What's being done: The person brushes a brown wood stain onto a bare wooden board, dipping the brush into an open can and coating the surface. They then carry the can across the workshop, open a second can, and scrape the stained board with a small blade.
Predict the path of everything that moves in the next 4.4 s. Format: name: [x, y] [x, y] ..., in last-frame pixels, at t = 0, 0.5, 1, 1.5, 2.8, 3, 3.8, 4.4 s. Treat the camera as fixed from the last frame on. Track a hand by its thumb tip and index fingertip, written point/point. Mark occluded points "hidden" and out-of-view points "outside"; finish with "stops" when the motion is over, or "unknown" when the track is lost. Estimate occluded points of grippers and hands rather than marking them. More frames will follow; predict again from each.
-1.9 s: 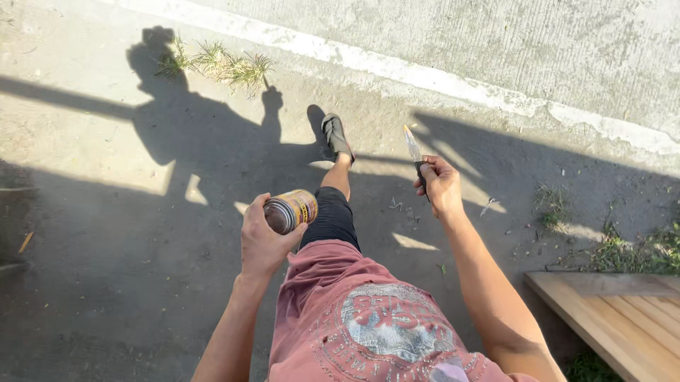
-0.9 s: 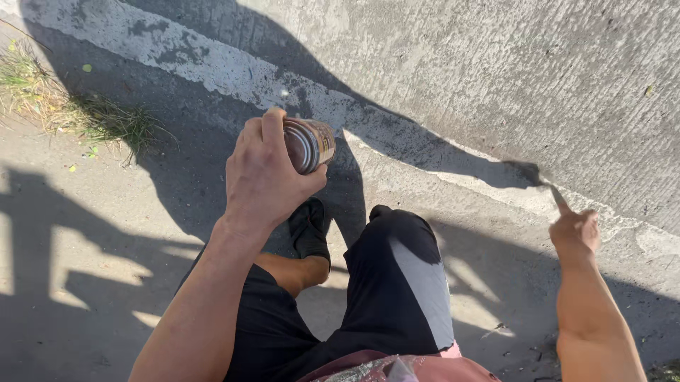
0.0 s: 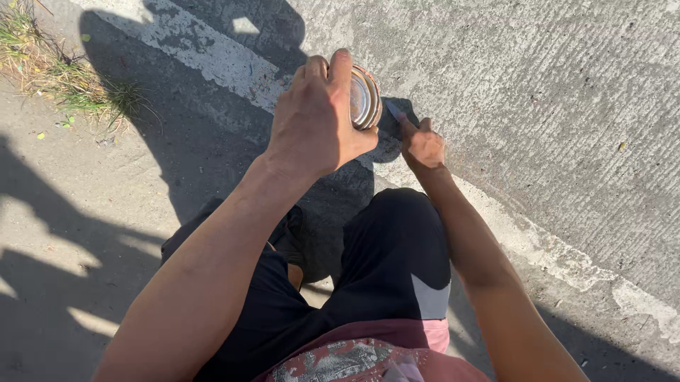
small tin can with yellow label: [359, 98] [357, 83] [350, 80] [351, 106] outside outside outside outside
round metal can lid: [357, 99] [356, 82] [349, 79] [347, 106] outside outside outside outside
small knife with dark handle: [401, 117] [503, 179] [415, 112] [477, 172] outside outside outside outside
left hand: [379, 125]/[350, 33] [373, 115]/[351, 26] [376, 106]/[350, 3] [379, 130]/[353, 18] outside outside outside outside
right hand: [398, 111]/[388, 84] [503, 175]/[505, 159] [410, 97]/[399, 68] [480, 182]/[458, 141] outside outside outside outside

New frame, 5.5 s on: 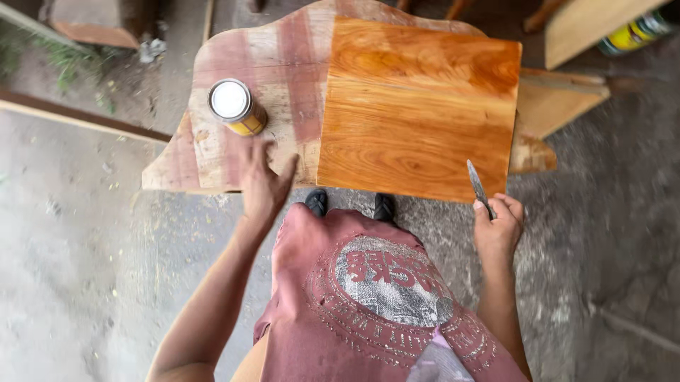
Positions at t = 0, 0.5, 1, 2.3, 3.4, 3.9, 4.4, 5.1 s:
small tin can with yellow label: [238, 108] [238, 108] [238, 108] [255, 122] [268, 136] [259, 142] [273, 127] [261, 97]
round metal can lid: [229, 100] [229, 100] [229, 100] [251, 120] [211, 152] stops
small knife with dark handle: [480, 191] [472, 165] [453, 161] [401, 174] [278, 133] [306, 139] [327, 147] [351, 114]
orange-stained wooden board: [419, 109] [419, 109] [387, 105] stops
left hand: [295, 159]/[269, 144] [312, 181]/[304, 189] [306, 150]/[269, 143] [273, 135]/[252, 95] [293, 152]/[253, 119] [289, 157]/[247, 124] [298, 141]/[254, 111] [289, 109]/[243, 96]
right hand: [477, 206]/[485, 205] [471, 178]/[479, 179] [454, 171]/[461, 171] [408, 185]/[413, 174] [290, 138]/[286, 124] [318, 137]/[318, 133] [343, 148]/[343, 144] [369, 121]/[361, 112]

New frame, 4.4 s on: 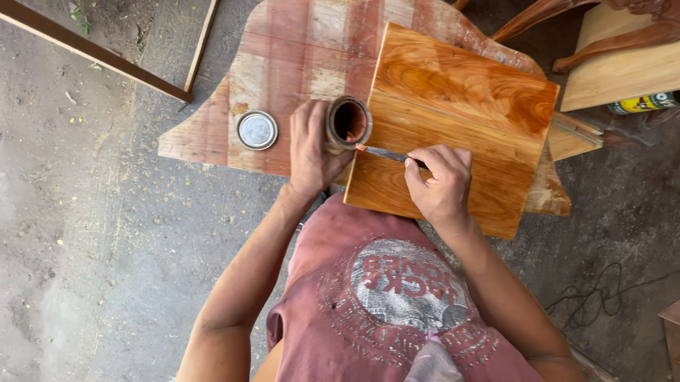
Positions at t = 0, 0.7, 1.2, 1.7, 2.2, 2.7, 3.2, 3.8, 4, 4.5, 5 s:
small tin can with yellow label: [346, 124] [319, 80] stops
small knife with dark handle: [393, 156] [410, 121] [395, 114] [387, 113] [380, 122] [386, 114] [392, 108] [392, 118] [405, 110] [404, 126] [418, 123]
left hand: [358, 140]/[326, 99] [341, 97]/[298, 72] [342, 97]/[299, 70] stops
right hand: [409, 160]/[412, 157] [425, 132]/[420, 121] [404, 124]/[396, 113] [403, 122]/[397, 114] [396, 131]/[385, 120] [397, 128]/[390, 118] [404, 122]/[397, 111] [404, 129]/[400, 122] [420, 124]/[414, 112] [422, 135]/[415, 124] [428, 140]/[422, 128]

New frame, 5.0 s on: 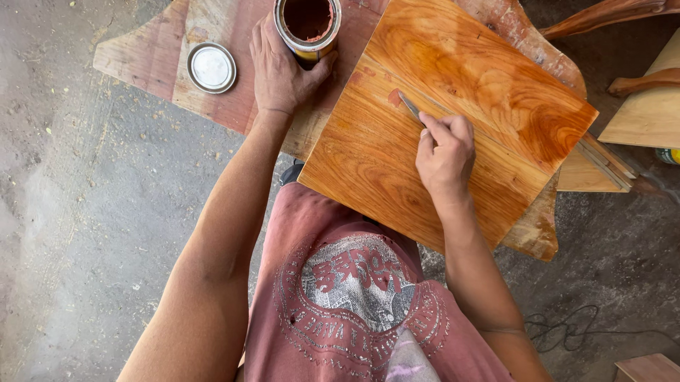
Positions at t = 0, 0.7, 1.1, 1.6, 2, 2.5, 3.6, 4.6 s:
small tin can with yellow label: [308, 24] [303, 21] [301, 22] [300, 23] [299, 23] [299, 21] [299, 24] [294, 22]
small knife with dark handle: [414, 110] [409, 107] [378, 123] [388, 119] [425, 124] [404, 130] [425, 134] [431, 133]
right hand: [420, 134]/[417, 118] [410, 125]/[407, 111] [392, 132]/[389, 119] [406, 134]/[402, 119] [431, 143]/[429, 127] [423, 144]/[420, 129] [430, 154]/[427, 140] [436, 155]/[434, 140]

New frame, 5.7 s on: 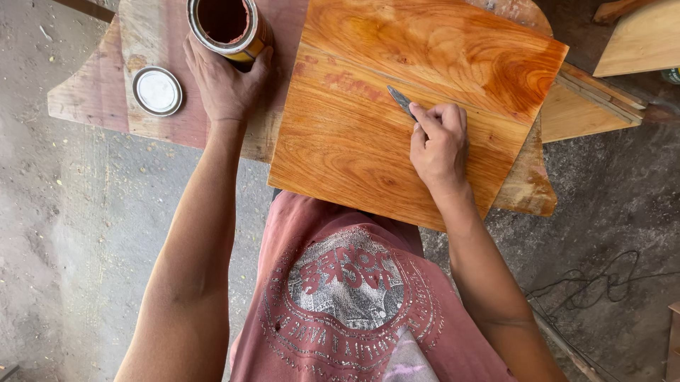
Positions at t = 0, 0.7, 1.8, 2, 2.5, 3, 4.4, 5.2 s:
small knife with dark handle: [406, 105] [411, 105] [432, 112] [419, 119] [435, 121] [415, 125] [365, 116] [314, 102]
left hand: [272, 49]/[210, 16] [270, 49]/[210, 17] [270, 51]/[210, 14] [268, 53]/[209, 13] [266, 53]/[208, 15] [268, 49]/[208, 13] [260, 79]/[205, 3] [261, 80]/[213, 2]
right hand: [419, 126]/[413, 109] [421, 125]/[417, 109] [441, 128]/[436, 113] [437, 132]/[433, 116] [447, 139]/[443, 121] [421, 145]/[417, 129] [363, 143]/[372, 122] [334, 137]/[335, 114]

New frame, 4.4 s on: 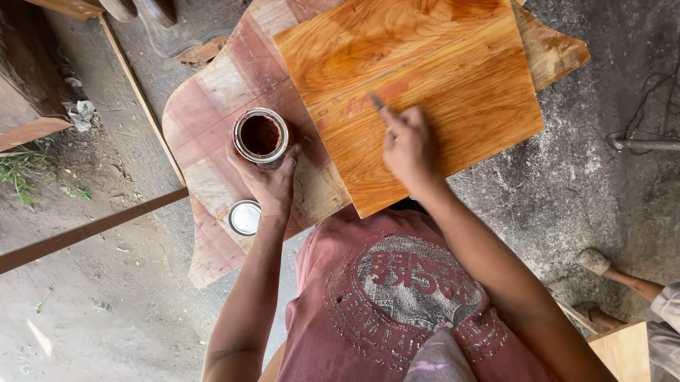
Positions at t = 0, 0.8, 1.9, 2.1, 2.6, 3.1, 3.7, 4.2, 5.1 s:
small tin can with yellow label: [261, 139] [266, 135] [492, 200] [476, 179] [372, 247] [370, 184] [410, 239] [404, 263] [332, 211]
small knife with dark handle: [382, 108] [341, 131] hidden hidden [392, 247] [388, 184] [379, 168] [346, 171] [401, 140]
left hand: [298, 147]/[232, 131] [301, 147]/[237, 125] [486, 229]/[505, 175] [470, 206]/[478, 153] [383, 251]/[344, 244] [380, 195]/[340, 176] [428, 221]/[388, 262] [425, 239]/[388, 288] [358, 205]/[308, 215]
right hand: [397, 127]/[391, 107] [374, 142]/[362, 125] [547, 272]/[564, 253] [574, 243]/[573, 224] [417, 244]/[399, 237] [403, 180]/[398, 177] [385, 151]/[376, 156] [350, 162]/[336, 163] [414, 135]/[404, 130]

